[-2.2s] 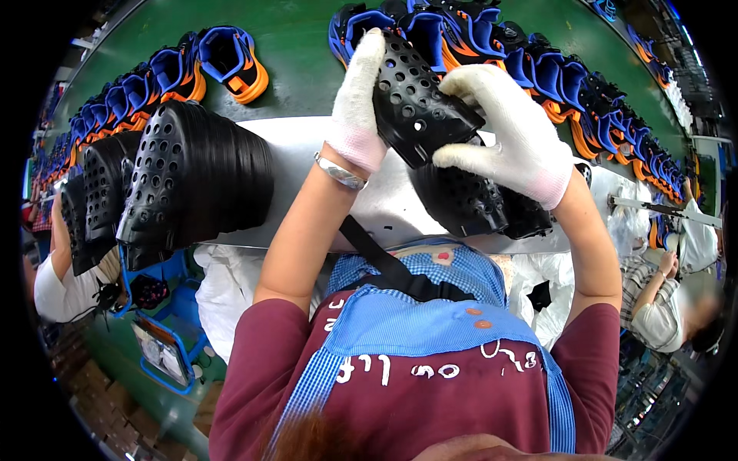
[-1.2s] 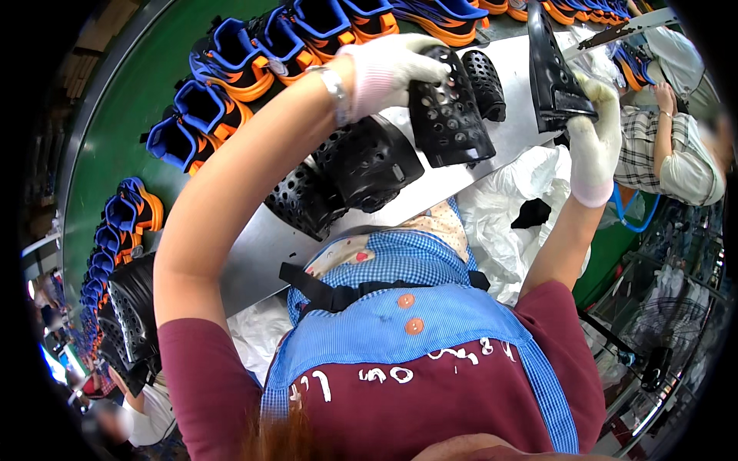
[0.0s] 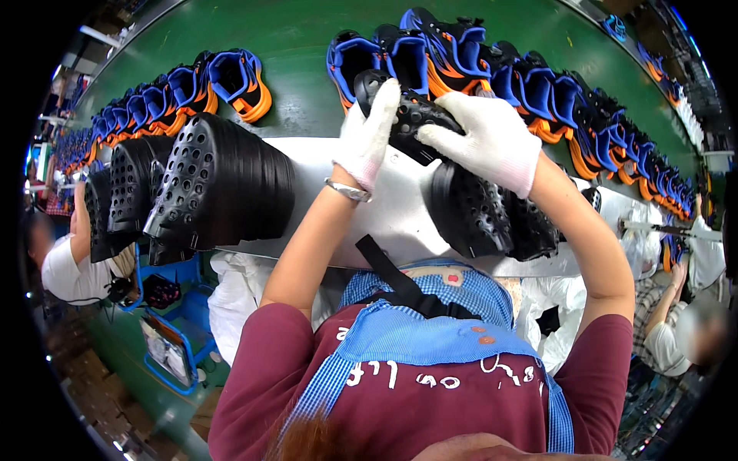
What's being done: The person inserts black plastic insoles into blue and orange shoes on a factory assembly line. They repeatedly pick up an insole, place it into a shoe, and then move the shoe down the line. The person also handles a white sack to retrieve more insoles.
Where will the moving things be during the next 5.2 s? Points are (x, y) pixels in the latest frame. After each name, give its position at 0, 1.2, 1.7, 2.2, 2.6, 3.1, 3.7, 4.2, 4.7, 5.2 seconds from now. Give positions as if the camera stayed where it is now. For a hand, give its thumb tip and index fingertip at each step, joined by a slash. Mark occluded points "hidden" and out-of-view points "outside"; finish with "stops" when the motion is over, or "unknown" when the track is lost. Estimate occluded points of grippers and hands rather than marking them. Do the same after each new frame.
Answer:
black perforated plastic insole: hidden hidden hidden (593, 217) (591, 212) (592, 167) (400, 99) (391, 71) hidden hidden
blue and orange shoe: (353, 67) (348, 69) (365, 65) (327, 56) (287, 63) stops
blue and orange shoe: (405, 60) (405, 60) (405, 60) (405, 60) (405, 60) (405, 60) (405, 60) (360, 54) (354, 55) (345, 59)
left hand: (391, 86)/(400, 95) (393, 116)/(378, 121) (383, 109)/(369, 113) (320, 76)/(316, 51) (372, 91)/(376, 70) (497, 125)/(491, 89) (392, 90)/(412, 87) (382, 101)/(370, 79) (383, 101)/(378, 101) (377, 98)/(371, 109)
right hand: (425, 133)/(451, 126) (363, 75)/(364, 74) (372, 61)/(386, 58) (598, 228)/(605, 224) (584, 234)/(598, 231) (590, 221)/(616, 196) (423, 134)/(452, 123) (405, 64)/(440, 76) (355, 78)/(373, 73) (357, 68)/(359, 65)

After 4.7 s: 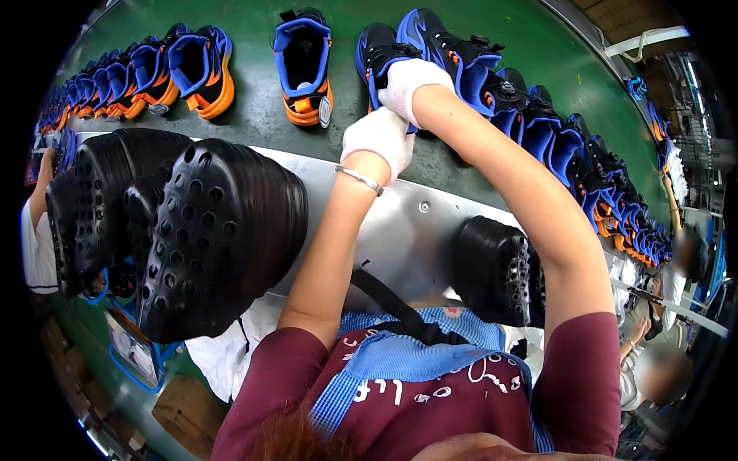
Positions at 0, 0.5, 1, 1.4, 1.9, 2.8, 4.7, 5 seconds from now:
blue and orange shoe: (386, 67) (377, 70) (373, 78) (346, 70) stops
blue and orange shoe: (452, 55) (452, 55) (421, 68) (424, 60) (460, 122) (446, 119) (409, 101) (406, 103)
blue and orange shoe: (530, 144) (530, 144) (530, 144) (468, 108) (491, 123) (448, 79) stops
left hand: (407, 128)/(399, 124) (403, 125)/(390, 132) (390, 102)/(370, 105) (436, 106)/(430, 77) (481, 163)/(456, 154) (450, 159)/(448, 126) (445, 172)/(430, 166) (455, 171)/(433, 162)
right hand: (381, 94)/(398, 90) (386, 83)/(387, 79) (411, 77)/(427, 82) (466, 155)/(467, 126) (506, 165)/(512, 143) (559, 285)/(567, 271) (433, 128)/(436, 124) (423, 120)/(433, 118)

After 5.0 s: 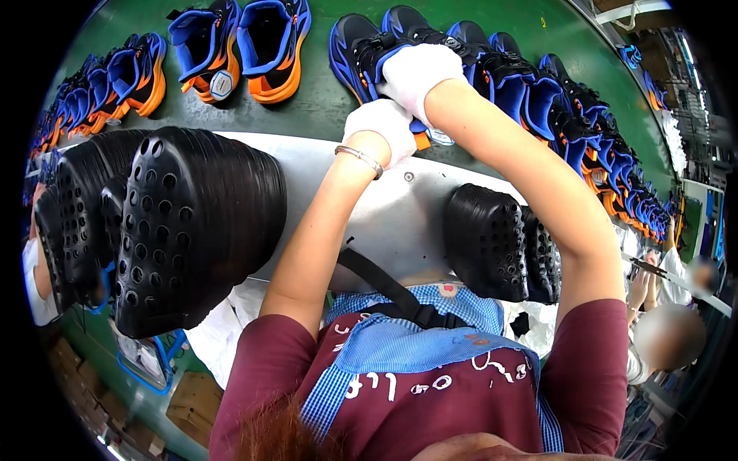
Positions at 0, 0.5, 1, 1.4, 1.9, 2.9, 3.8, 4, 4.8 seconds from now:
black perforated plastic insole: (583, 244) (583, 244) (583, 244) (570, 234) (570, 235) (533, 144) (418, 76) (401, 80) hidden
blue and orange shoe: (369, 71) (372, 69) (316, 39) (258, 44) stops
blue and orange shoe: (415, 32) (415, 32) (415, 32) (415, 32) (415, 32) hidden (361, 54) (357, 55) (337, 47)
left hand: (427, 137)/(403, 129) (415, 127)/(391, 123) (320, 70)/(310, 40) (364, 66)/(360, 33) (394, 70)/(389, 45) (476, 127)/(481, 105) (356, 53)/(338, 13) (344, 14)/(335, 1) (389, 106)/(371, 89)
right hand: (385, 86)/(397, 83) (394, 76)/(400, 73) (601, 229)/(603, 226) (555, 248)/(567, 242) (551, 248)/(565, 244) (516, 230)/(530, 186) (436, 88)/(462, 89) (415, 78)/(441, 76) (350, 61)/(353, 56)

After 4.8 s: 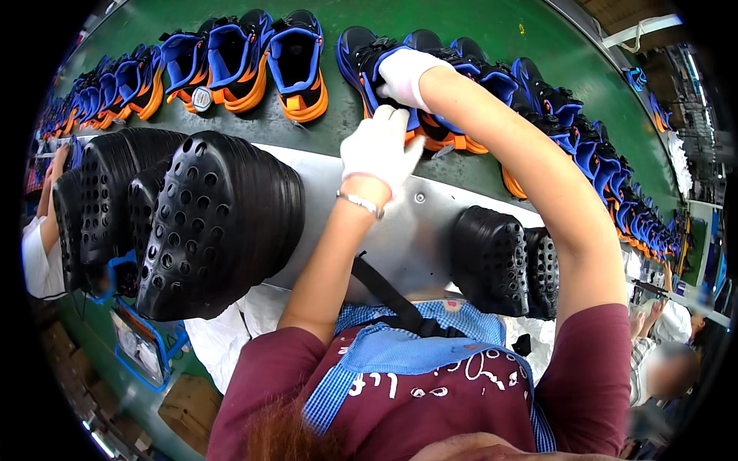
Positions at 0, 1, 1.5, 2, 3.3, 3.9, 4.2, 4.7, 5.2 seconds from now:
black perforated plastic insole: (569, 262) (569, 262) (569, 262) (569, 262) (597, 242) (454, 170) (425, 165) (421, 100) hidden
blue and orange shoe: (375, 76) (340, 72) (284, 68) stops
blue and orange shoe: (436, 60) (436, 60) (424, 79) (431, 94) (392, 65) (392, 65) (392, 65) (378, 75) (377, 82)
blue and orange shoe: hidden (468, 110) (453, 89) (478, 110) (411, 83) stops
blue and orange shoe: hidden hidden (543, 99) (549, 111) hidden hidden (510, 88) stops
left hand: (421, 136)/(405, 119) (381, 108)/(362, 98) (462, 134)/(451, 109) (491, 152)/(477, 137) (546, 178)/(545, 148) (473, 124)/(479, 127) (408, 128)/(418, 125) (400, 146)/(398, 123) (401, 147)/(400, 127)
right hand: (386, 91)/(388, 85) (458, 83)/(465, 79) (537, 137)/(546, 119) (558, 136)/(557, 134) (577, 289)/(604, 263) (488, 235)/(499, 198) (441, 208)/(467, 194) (432, 106)/(460, 100) (380, 89)/(395, 93)

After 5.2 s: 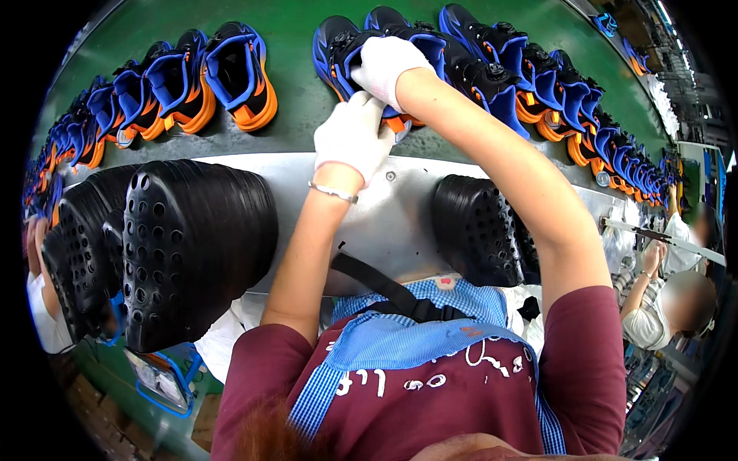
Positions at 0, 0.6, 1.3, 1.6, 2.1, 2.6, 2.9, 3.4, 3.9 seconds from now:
black perforated plastic insole: (573, 225) (573, 225) (573, 225) (571, 223) (556, 174) (552, 163) (544, 161) (559, 173) (504, 150)
blue and orange shoe: (348, 65) (338, 68) (319, 66) (284, 55) (271, 67) stops
left hand: (386, 128)/(380, 107) (391, 126)/(370, 121) (357, 98)/(333, 93) (300, 84)/(279, 57) (349, 103)/(339, 82) (353, 118)/(350, 101) (376, 129)/(375, 113) (410, 136)/(408, 119) (531, 172)/(523, 123)
right hand: (354, 71)/(370, 73) (366, 80)/(362, 75) (589, 170)/(584, 162) (569, 236)/(579, 226) (569, 231)/(576, 226) (558, 184)/(568, 178) (551, 166)/(564, 157) (584, 173)/(581, 167) (548, 217)/(552, 172)

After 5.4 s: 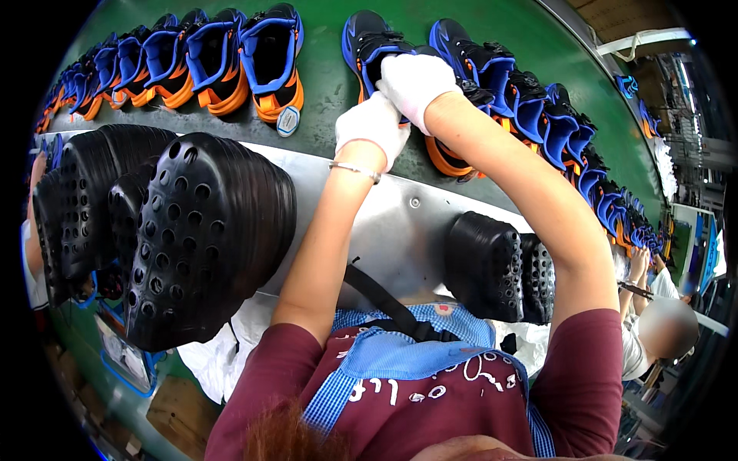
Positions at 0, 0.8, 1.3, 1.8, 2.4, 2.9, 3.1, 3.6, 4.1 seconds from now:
blue and orange shoe: (452, 138) (452, 138) (452, 138) (440, 92) (527, 151) (532, 161) stops
blue and orange shoe: (473, 63) (470, 66) (468, 68) (463, 80) (554, 156) stops
left hand: (408, 119)/(391, 110) (402, 104)/(384, 102) (450, 124)/(431, 98) (433, 122)/(410, 102) (496, 160)/(497, 142) (455, 150)/(458, 118) (416, 134)/(424, 107) (338, 95)/(343, 77) (310, 91)/(316, 80)
right hand: (384, 81)/(399, 79) (382, 64)/(375, 56) (499, 104)/(491, 87) (469, 129)/(468, 107) (582, 246)/(590, 230) (497, 340)/(490, 343) (493, 331)/(495, 338) (513, 328)/(512, 334) (502, 325)/(498, 326)

